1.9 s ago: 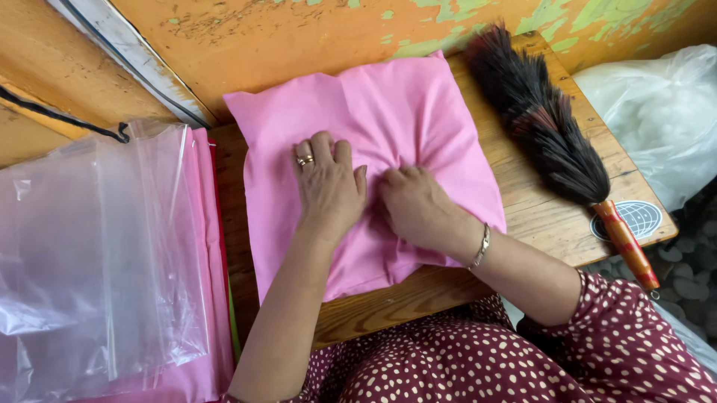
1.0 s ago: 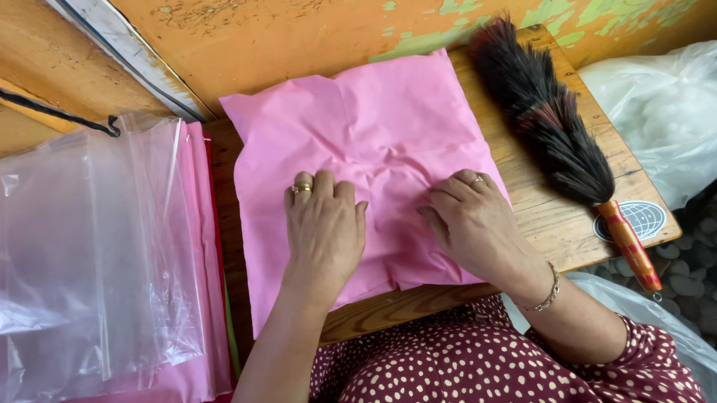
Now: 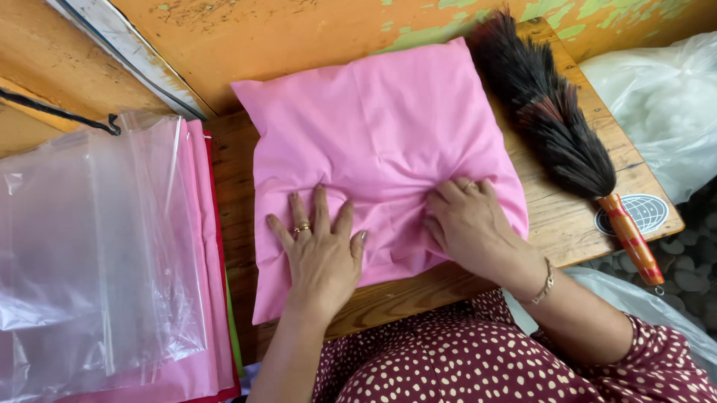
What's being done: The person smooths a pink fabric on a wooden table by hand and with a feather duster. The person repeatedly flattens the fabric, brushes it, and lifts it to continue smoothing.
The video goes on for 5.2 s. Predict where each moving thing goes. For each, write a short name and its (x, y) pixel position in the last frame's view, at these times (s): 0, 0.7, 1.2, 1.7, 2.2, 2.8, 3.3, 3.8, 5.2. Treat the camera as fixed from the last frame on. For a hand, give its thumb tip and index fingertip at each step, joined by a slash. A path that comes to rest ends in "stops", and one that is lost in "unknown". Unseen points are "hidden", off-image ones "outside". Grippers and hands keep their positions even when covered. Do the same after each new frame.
pink fabric cushion: (379, 174) (377, 155) (381, 158) (387, 160) (377, 169) (378, 166) (386, 166) (384, 161) (379, 174)
left hand: (361, 234)/(346, 205) (350, 230)/(325, 203) (351, 223)/(339, 206) (373, 247)/(355, 241) (366, 189)/(351, 159) (382, 182)/(367, 180) (388, 176)/(374, 175) (382, 172)/(365, 140) (342, 136)/(319, 116)
right hand: (430, 225)/(435, 207) (431, 188)/(430, 163) (428, 202)/(427, 179) (389, 220)/(388, 200) (430, 159)/(424, 146) (415, 166)/(417, 160) (413, 183)/(400, 157) (403, 177)/(388, 158) (378, 121)/(385, 91)

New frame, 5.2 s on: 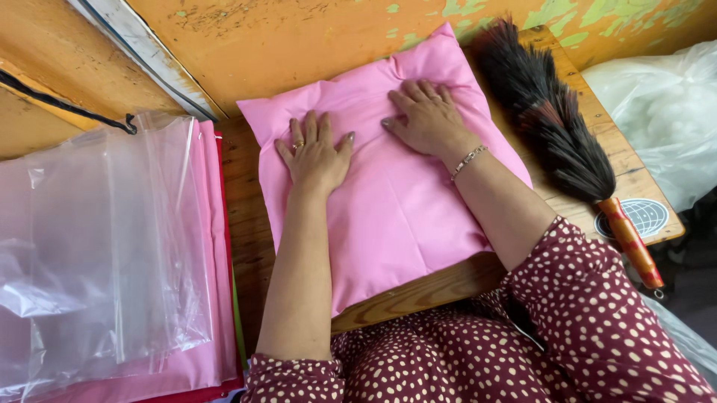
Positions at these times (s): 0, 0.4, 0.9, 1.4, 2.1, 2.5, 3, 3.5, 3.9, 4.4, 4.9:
left hand: (348, 136)/(326, 117) (354, 144)/(327, 126) (354, 142)/(323, 115) (364, 149)/(350, 126) (364, 146)/(333, 117) (378, 156)/(365, 137) (340, 138)/(293, 102) (281, 112)/(250, 107) (372, 145)/(355, 120) stops
right hand: (383, 122)/(390, 93) (394, 121)/(394, 103) (405, 118)/(402, 97) (373, 126)/(370, 114) (400, 118)/(399, 105) (364, 121)/(364, 107) (367, 139)/(377, 147) (413, 114)/(427, 82) (404, 118)/(403, 89) (431, 169)/(446, 132) (446, 187)/(452, 183)

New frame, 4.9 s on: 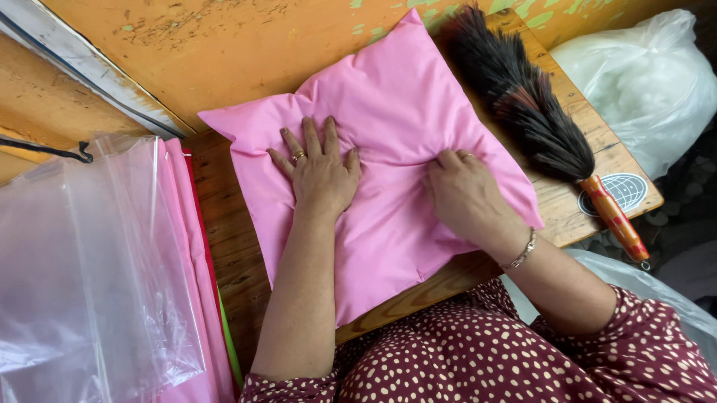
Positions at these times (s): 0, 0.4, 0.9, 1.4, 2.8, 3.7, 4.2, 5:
pink fabric cushion: (375, 170) (373, 171) (369, 173) (367, 177) (370, 166) (375, 164) (383, 209) (373, 217)
left hand: (351, 155)/(326, 121) (354, 153)/(329, 121) (384, 143)/(378, 147) (417, 188)/(407, 174) (357, 171)/(342, 140) (359, 167)/(341, 180) (346, 226)/(323, 193) (333, 146)/(312, 137)
right hand: (429, 184)/(434, 179) (411, 199)/(413, 179) (438, 181)/(432, 163) (438, 173)/(430, 161) (373, 270)/(362, 249) (381, 214)/(390, 211) (429, 196)/(438, 189) (381, 120)/(389, 100)

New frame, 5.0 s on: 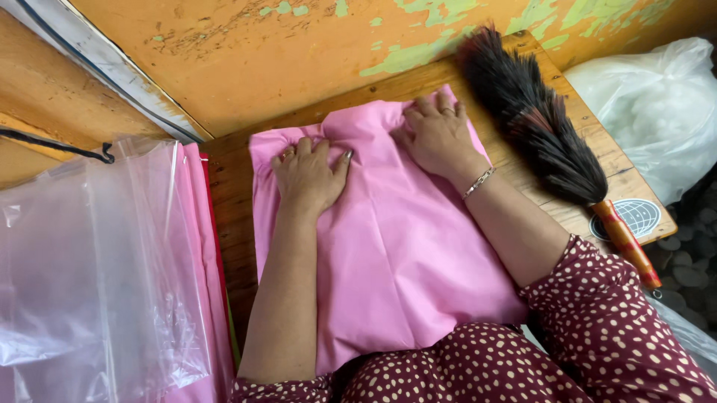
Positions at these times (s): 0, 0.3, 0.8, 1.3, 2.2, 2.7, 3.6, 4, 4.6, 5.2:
pink fabric cushion: (383, 229) (379, 235) (380, 229) (380, 225) (382, 224) (382, 223) (382, 225) (383, 226) (369, 72) (392, 208)
left hand: (348, 157)/(326, 147) (354, 164)/(335, 144) (332, 161)/(306, 133) (363, 163)/(351, 146) (368, 169)/(359, 152) (360, 163)/(355, 130) (356, 160)/(346, 135) (315, 204)/(238, 150) (270, 136)/(221, 98) (334, 205)/(293, 165)
right hand: (396, 135)/(405, 115) (383, 149)/(391, 122) (407, 111)/(429, 87) (413, 112)/(424, 110) (384, 137)/(387, 121) (393, 151)/(398, 123) (432, 132)/(463, 92) (447, 134)/(467, 122) (508, 94)/(521, 74) (443, 176)/(442, 132)

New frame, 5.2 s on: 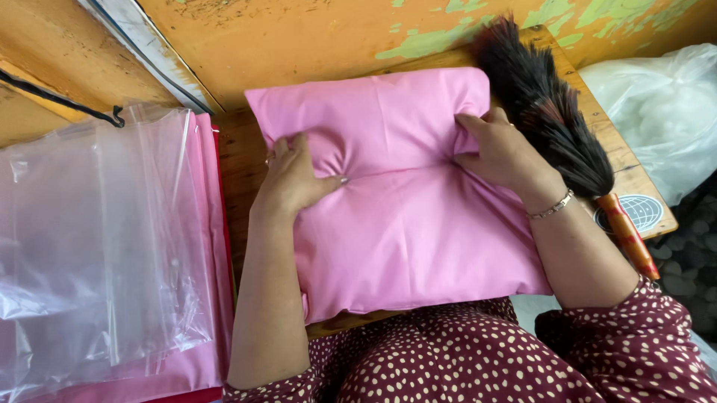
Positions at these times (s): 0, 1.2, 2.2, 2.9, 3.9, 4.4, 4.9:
pink fabric cushion: (401, 190) (395, 189) (392, 186) (384, 191) (389, 192) stops
black feather duster with orange handle: (567, 144) (567, 144) (567, 144) (567, 144) (567, 144) (569, 145) (462, 181)
left hand: (344, 183)/(305, 142) (364, 145)/(342, 111) (363, 140)/(353, 120) (355, 135)/(332, 114) (352, 130)/(334, 114) (371, 161)/(305, 124) (343, 154)/(318, 129)
right hand: (454, 162)/(456, 118) (382, 258)/(384, 193) (383, 152)/(360, 129) (393, 114)/(402, 85) (381, 195)/(376, 143) (573, 142)/(585, 104) (478, 178)/(448, 137)

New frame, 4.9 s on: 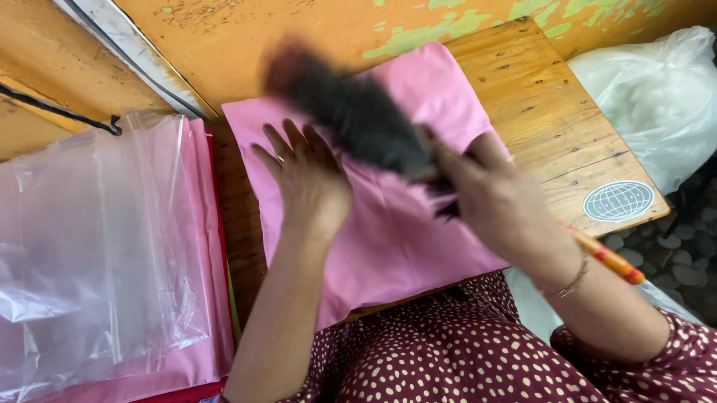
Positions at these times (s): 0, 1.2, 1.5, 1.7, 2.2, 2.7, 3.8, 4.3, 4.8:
black feather duster with orange handle: (437, 170) (457, 172) (526, 132) (445, 151) (410, 167) (479, 158) (499, 190) (572, 142) (516, 168)
left hand: (330, 151)/(305, 128) (375, 193)/(343, 155) (373, 194)/(343, 157) (376, 191)/(344, 156) (374, 197)/(342, 164) (336, 158)/(296, 137) (419, 228)/(365, 177) (405, 224)/(370, 175) (341, 185)/(301, 156)
right hand: (459, 168)/(426, 129) (465, 179)/(440, 152) (519, 123)/(507, 114) (449, 155)/(432, 128) (410, 171)/(388, 160) (500, 161)/(477, 129) (498, 184)/(485, 160) (562, 124)/(558, 118) (513, 161)/(499, 149)

